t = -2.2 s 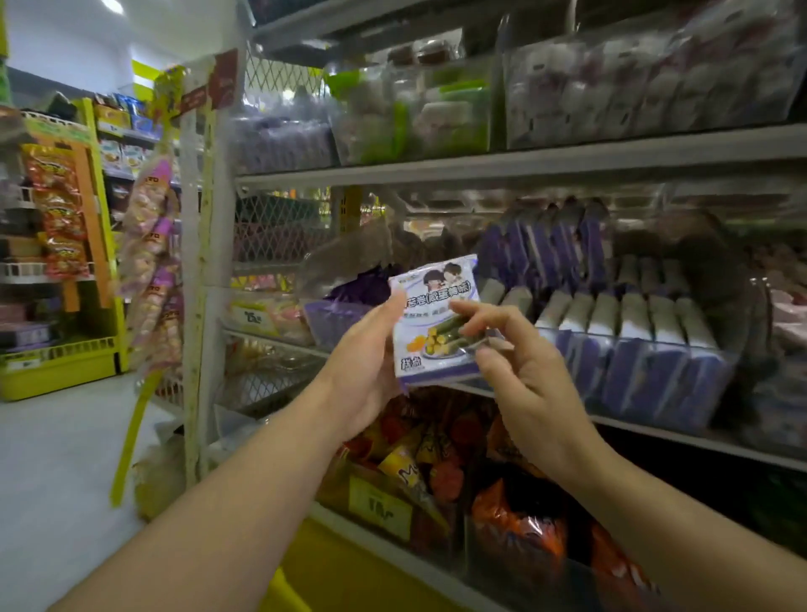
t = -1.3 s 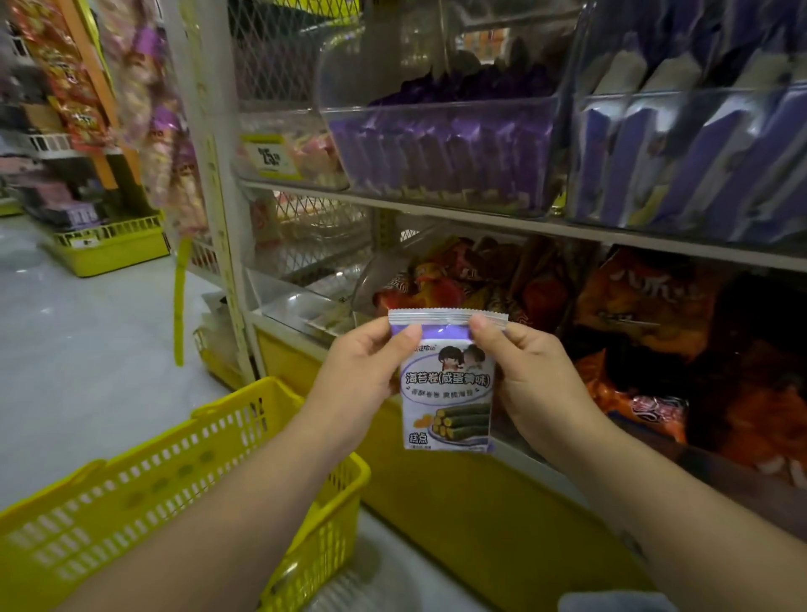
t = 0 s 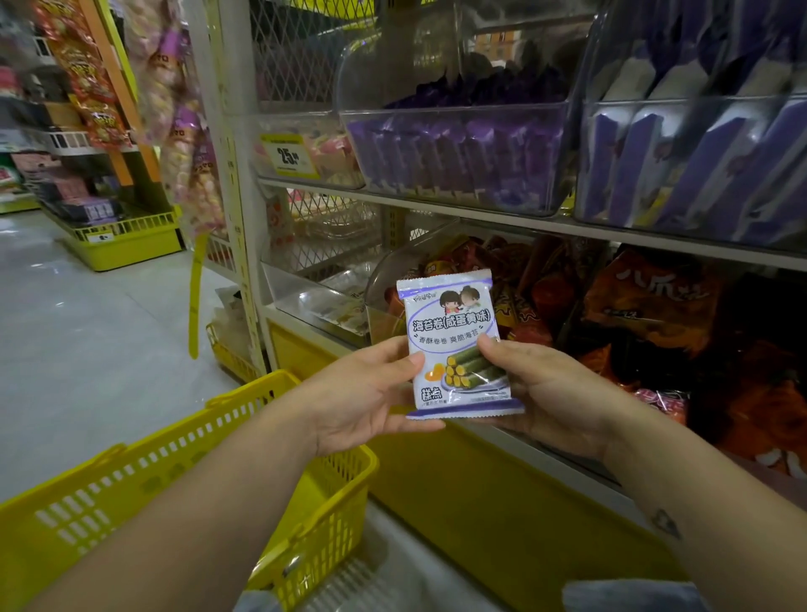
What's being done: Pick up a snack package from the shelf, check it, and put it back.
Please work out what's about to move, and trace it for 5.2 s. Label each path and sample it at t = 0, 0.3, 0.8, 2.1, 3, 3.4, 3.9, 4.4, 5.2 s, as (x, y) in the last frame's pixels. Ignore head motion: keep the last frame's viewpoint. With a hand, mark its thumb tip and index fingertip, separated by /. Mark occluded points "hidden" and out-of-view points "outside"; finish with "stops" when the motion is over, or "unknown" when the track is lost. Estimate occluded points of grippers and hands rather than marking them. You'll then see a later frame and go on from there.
white and purple seaweed roll packet: (456, 344) (429, 330) (433, 343) (390, 315) (406, 324) (414, 348) (408, 324) (412, 317) outside
left hand: (430, 358)/(446, 339) (444, 328)/(381, 295) (435, 322)/(465, 321) (367, 288)/(369, 283) (389, 312)/(391, 295) (414, 354)/(422, 340) (392, 347)/(405, 321) (373, 304)/(402, 311) outside
right hand: (475, 343)/(442, 358) (453, 342)/(412, 328) (423, 396)/(448, 290) (439, 357)/(445, 346) (461, 351)/(460, 357) (453, 357)/(455, 370) (459, 362)/(464, 371) (479, 357)/(480, 364) (637, 136)/(642, 170)

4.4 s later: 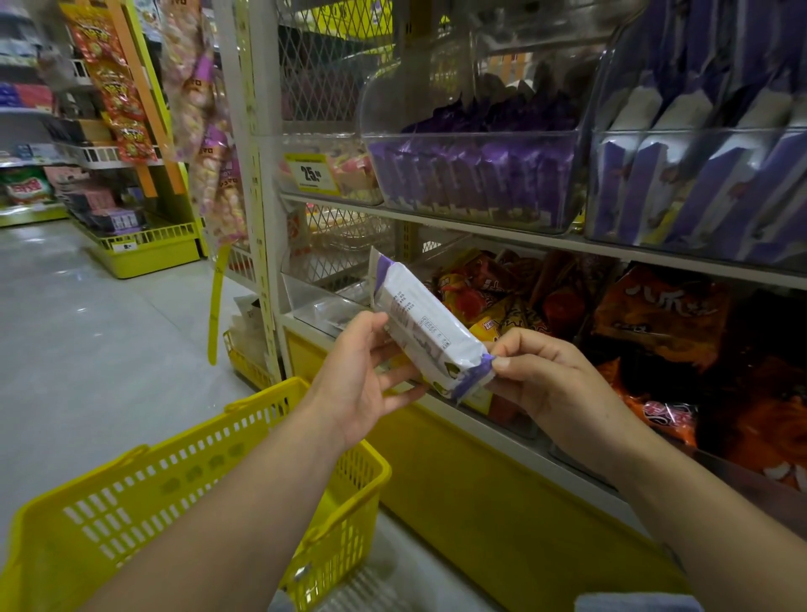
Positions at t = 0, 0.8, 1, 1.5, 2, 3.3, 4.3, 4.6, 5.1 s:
white and purple seaweed roll packet: (429, 328) outside (728, 32) (698, 81) (662, 168) (694, 170) stops
white and purple seaweed roll packet: (729, 174) hidden hidden hidden hidden (528, 153) (488, 396) (481, 393) (489, 358)
left hand: (392, 315)/(418, 322) outside outside (781, 4)/(730, 9) (706, 93)/(703, 99) (502, 142)/(516, 138) (454, 336)/(481, 355) (437, 327)/(466, 338) (463, 366)/(481, 348)
right hand: (493, 367)/(494, 374) (640, 168)/(646, 198) (743, 105)/(734, 130) (730, 130)/(697, 146) (729, 161)/(708, 171) (551, 229)/(591, 102) (514, 331)/(484, 346) (511, 333)/(475, 346) (500, 361)/(472, 373)

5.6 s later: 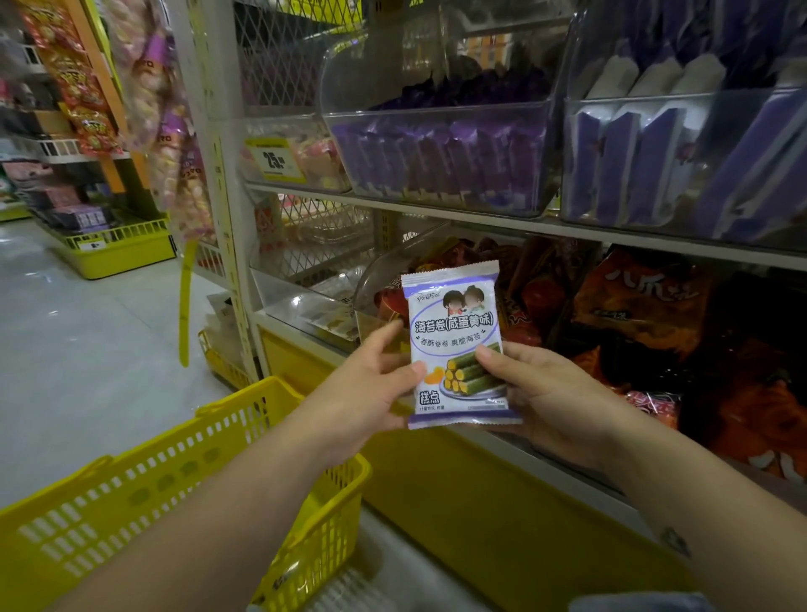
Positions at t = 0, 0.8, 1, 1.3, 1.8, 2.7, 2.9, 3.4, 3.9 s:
white and purple seaweed roll packet: (456, 346) (467, 353) (462, 351) (434, 356) (408, 334) (413, 341) (410, 334) (405, 327) (500, 203)
left hand: (428, 365)/(417, 319) (433, 384)/(469, 344) (432, 367)/(443, 305) (456, 345)/(410, 291) (383, 309)/(399, 313) (428, 375)/(414, 322) (409, 359)/(419, 323) (371, 318)/(404, 316) (505, 275)/(435, 167)
right hand: (469, 353)/(445, 361) (462, 384)/(459, 327) (459, 371)/(467, 321) (428, 370)/(426, 298) (447, 389)/(460, 352) (455, 367)/(466, 371) (460, 360)/(473, 364) (470, 358)/(480, 361) (561, 281)/(564, 185)

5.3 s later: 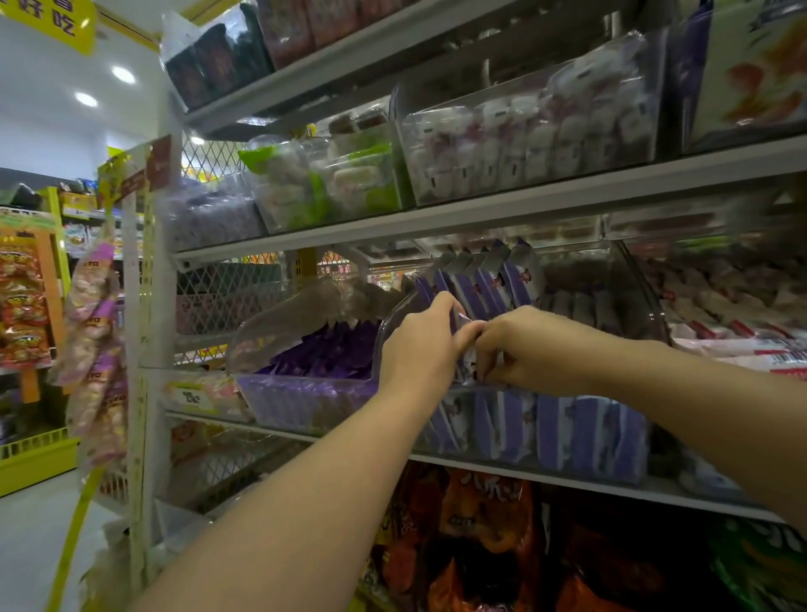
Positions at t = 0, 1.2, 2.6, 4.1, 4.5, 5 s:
white and purple seaweed roll packet: (462, 353) hidden (481, 399) stops
white and purple seaweed roll packet: hidden (408, 341) outside (349, 564) (334, 571) (326, 596)
left hand: (480, 315)/(459, 319) (331, 334)/(389, 352) (305, 575)/(318, 573) (317, 595)/(311, 529) (317, 599)/(341, 549) (309, 577)/(303, 536)
right hand: (483, 372)/(471, 378) (444, 375)/(430, 372) (348, 566)/(341, 574) (350, 557)/(339, 584) (333, 598)/(338, 553) outside/(333, 543)

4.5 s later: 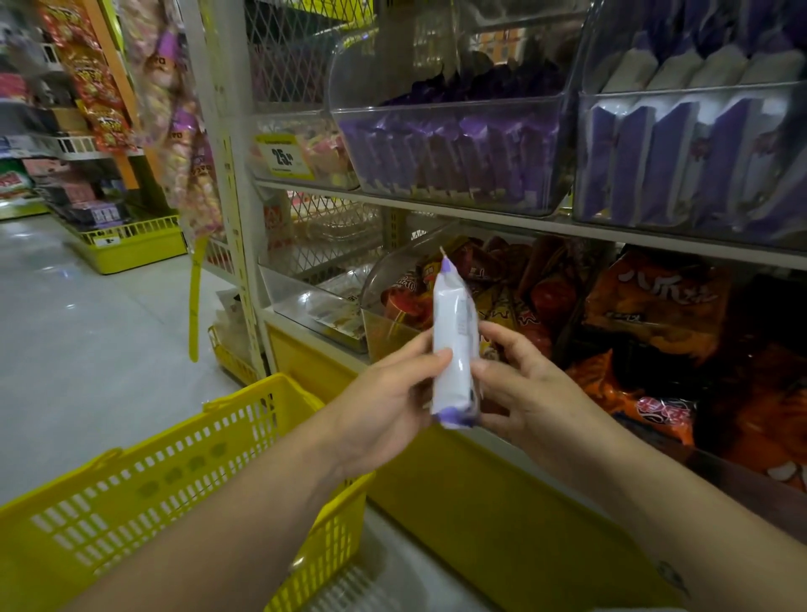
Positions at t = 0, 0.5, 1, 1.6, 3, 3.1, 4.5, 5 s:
white and purple seaweed roll packet: (454, 343) (445, 363) (426, 352) (415, 325) (432, 318) (447, 296) outside outside
left hand: (455, 358)/(471, 321) (435, 341)/(425, 304) (430, 320)/(418, 303) (407, 314)/(392, 291) (400, 308)/(419, 303) (428, 301)/(431, 279) outside outside
right hand: (465, 363)/(465, 326) (457, 376)/(473, 309) (434, 394)/(448, 298) (461, 367)/(477, 364) (484, 367)/(495, 372) (504, 350)/(517, 346) outside/(795, 108) outside/(799, 127)

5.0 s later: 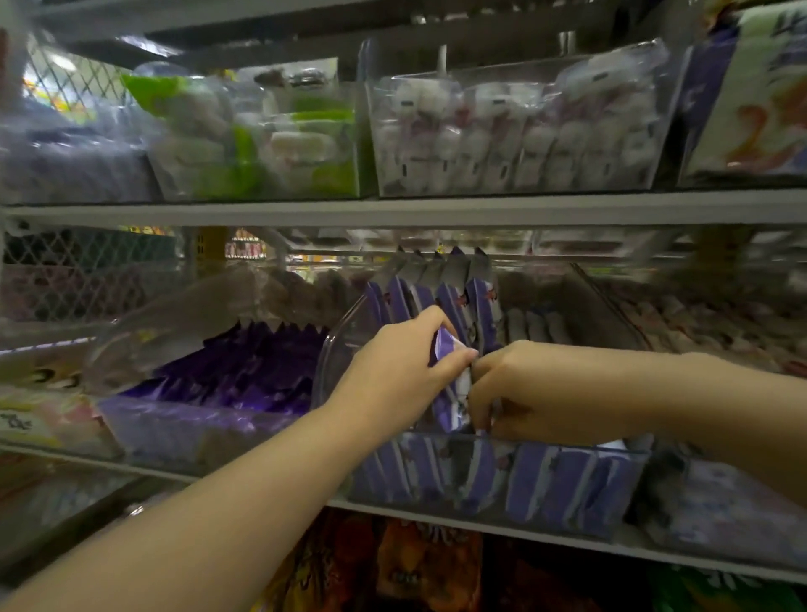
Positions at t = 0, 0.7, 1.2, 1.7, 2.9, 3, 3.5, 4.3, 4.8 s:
white and purple seaweed roll packet: (451, 379) (456, 394) (473, 457) stops
white and purple seaweed roll packet: hidden (494, 408) (500, 389) (511, 295) outside outside outside outside outside
left hand: (477, 347)/(464, 348) (479, 410)/(486, 358) (498, 404)/(472, 435) (499, 341)/(464, 375) outside outside outside outside outside
right hand: (479, 429)/(466, 435) (486, 356)/(488, 365) (462, 377)/(497, 376) (477, 252)/(508, 269) outside outside outside outside outside

